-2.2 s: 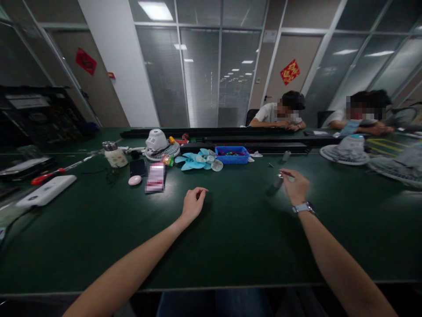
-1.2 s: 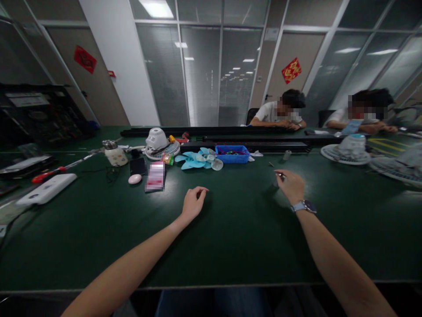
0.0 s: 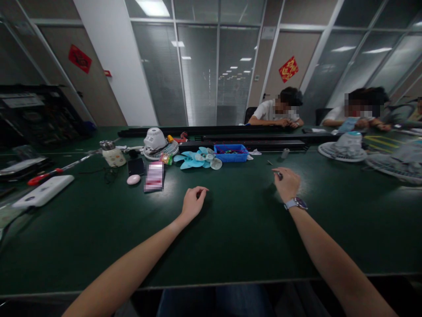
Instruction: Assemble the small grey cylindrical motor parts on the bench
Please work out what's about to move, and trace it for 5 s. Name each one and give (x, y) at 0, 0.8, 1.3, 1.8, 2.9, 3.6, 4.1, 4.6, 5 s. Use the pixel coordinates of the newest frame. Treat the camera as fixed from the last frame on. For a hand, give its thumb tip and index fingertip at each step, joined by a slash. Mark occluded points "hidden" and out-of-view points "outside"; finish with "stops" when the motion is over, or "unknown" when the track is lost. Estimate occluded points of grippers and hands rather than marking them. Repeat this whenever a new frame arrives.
small grey cylindrical motor part: (278, 177) (278, 177) (278, 177) (278, 177) (222, 202) (219, 201) (251, 178) (284, 177) (280, 179)
left hand: (205, 190)/(208, 191) (205, 190)/(208, 191) (205, 191)/(209, 192) (205, 191)/(209, 191) (218, 198)/(219, 197) (210, 196)/(211, 196) (210, 195)/(212, 193) (205, 194)/(209, 192) (202, 192)/(206, 189)
right hand: (277, 174)/(273, 170) (277, 173)/(273, 171) (277, 173)/(274, 171) (277, 175)/(274, 170) (216, 209)/(217, 189) (214, 210)/(217, 187) (244, 182)/(249, 170) (277, 177)/(285, 173) (245, 182)/(248, 171)

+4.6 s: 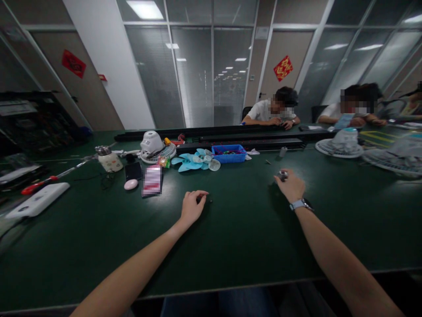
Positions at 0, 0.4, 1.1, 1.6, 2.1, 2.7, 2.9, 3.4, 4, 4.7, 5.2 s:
small dark screw: (211, 200) (211, 200) hidden hidden (283, 173) (281, 171) (281, 171) (285, 173) (282, 173) stops
right hand: (276, 176)/(283, 171) (244, 183)/(246, 171) (216, 209)/(208, 204) (228, 197)/(222, 195) (279, 170)/(278, 166) (284, 171)/(284, 167) (283, 172)/(283, 168) (277, 174)/(282, 170) (275, 177)/(281, 172) stops

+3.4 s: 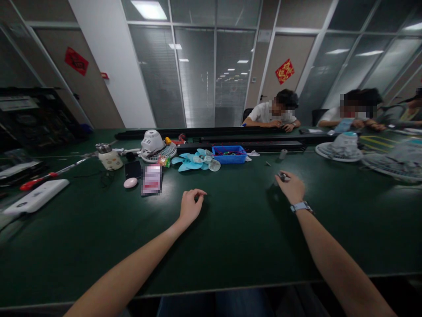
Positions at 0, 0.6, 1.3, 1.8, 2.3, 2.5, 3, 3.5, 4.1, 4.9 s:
small grey cylindrical motor part: (282, 178) (281, 179) (280, 179) (280, 179) (280, 179) (278, 178) (216, 203) (216, 205) (265, 172) (278, 179)
small dark screw: (284, 175) (282, 175) (281, 175) (281, 176) (282, 176) (279, 175) (215, 200) (211, 196) (211, 203) (211, 203)
left hand: (201, 196)/(205, 195) (201, 196)/(205, 195) (201, 196)/(206, 196) (202, 196)/(206, 196) (202, 197)/(207, 197) (203, 196)/(207, 195) (217, 203)/(221, 198) (209, 195)/(211, 195) (204, 194)/(207, 189) (200, 190)/(202, 188)
right hand: (277, 176)/(281, 172) (274, 179)/(281, 174) (274, 180)/(281, 175) (274, 180)/(281, 175) (274, 180)/(282, 175) (271, 179)/(278, 174) (213, 213)/(212, 199) (213, 214)/(214, 202) (258, 177)/(263, 172) (217, 204)/(212, 192)

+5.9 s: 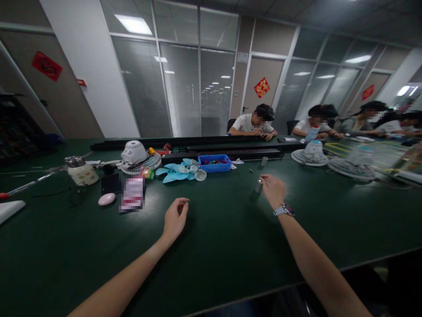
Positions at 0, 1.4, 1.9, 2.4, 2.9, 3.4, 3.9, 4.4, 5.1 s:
small grey cylindrical motor part: (259, 186) (253, 184) (198, 213) (200, 215) (200, 214) (231, 188) (258, 185) stops
small dark screw: (260, 178) (253, 180) (225, 187) (191, 195) (193, 214) hidden hidden hidden hidden
left hand: (187, 203)/(188, 201) (188, 203)/(189, 200) (201, 210)/(202, 206) (189, 197)/(190, 197) (193, 213)/(196, 213) (193, 207)/(195, 205) (192, 206)/(194, 205) (182, 198)/(180, 196) (184, 199)/(181, 196)
right hand: (261, 178)/(261, 176) (246, 185)/(249, 179) (198, 221)/(196, 201) (196, 223)/(198, 196) (197, 224)/(196, 199) (228, 193)/(231, 177) (256, 186)/(261, 176) (192, 233)/(187, 218) (195, 226)/(189, 218)

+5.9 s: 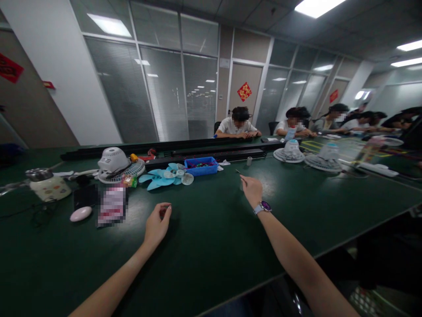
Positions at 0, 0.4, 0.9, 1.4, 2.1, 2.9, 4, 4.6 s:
small grey cylindrical motor part: (243, 186) (243, 186) (243, 186) (243, 186) (245, 184) (230, 185) (190, 215) (188, 216)
left hand: (171, 207)/(170, 205) (171, 207)/(170, 206) (171, 208)/(169, 205) (171, 209)/(169, 204) (171, 210)/(169, 204) (172, 212)/(168, 203) (188, 211)/(190, 209) (180, 216)/(181, 213)
right hand: (243, 180)/(240, 176) (246, 179)/(243, 176) (246, 179)/(245, 175) (244, 180)/(243, 178) (241, 185)/(247, 178) (224, 188)/(229, 185) (185, 225)/(186, 214) (185, 226)/(186, 214)

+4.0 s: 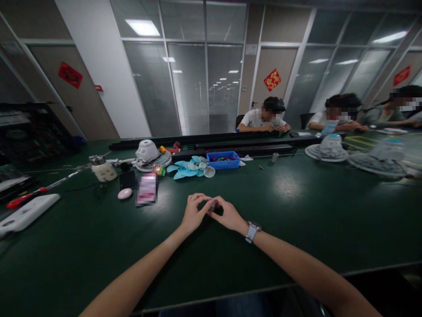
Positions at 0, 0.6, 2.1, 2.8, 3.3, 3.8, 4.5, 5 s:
small grey cylindrical motor part: (213, 206) (211, 207) (210, 208) (210, 208) (210, 208) (210, 208) (234, 185) (267, 181)
left hand: (211, 202)/(212, 201) (203, 205)/(203, 204) (273, 261)/(266, 250) (271, 248)/(261, 234) (246, 222)/(240, 219) (188, 199)/(185, 196) (193, 206)/(193, 200) (194, 208)/(194, 202)
right hand: (208, 214)/(209, 204) (208, 216)/(209, 205) (229, 196)/(231, 197) (229, 196)/(231, 198) (230, 196)/(231, 198) (223, 197)/(223, 193) (233, 190)/(235, 185) (261, 181)/(269, 177)

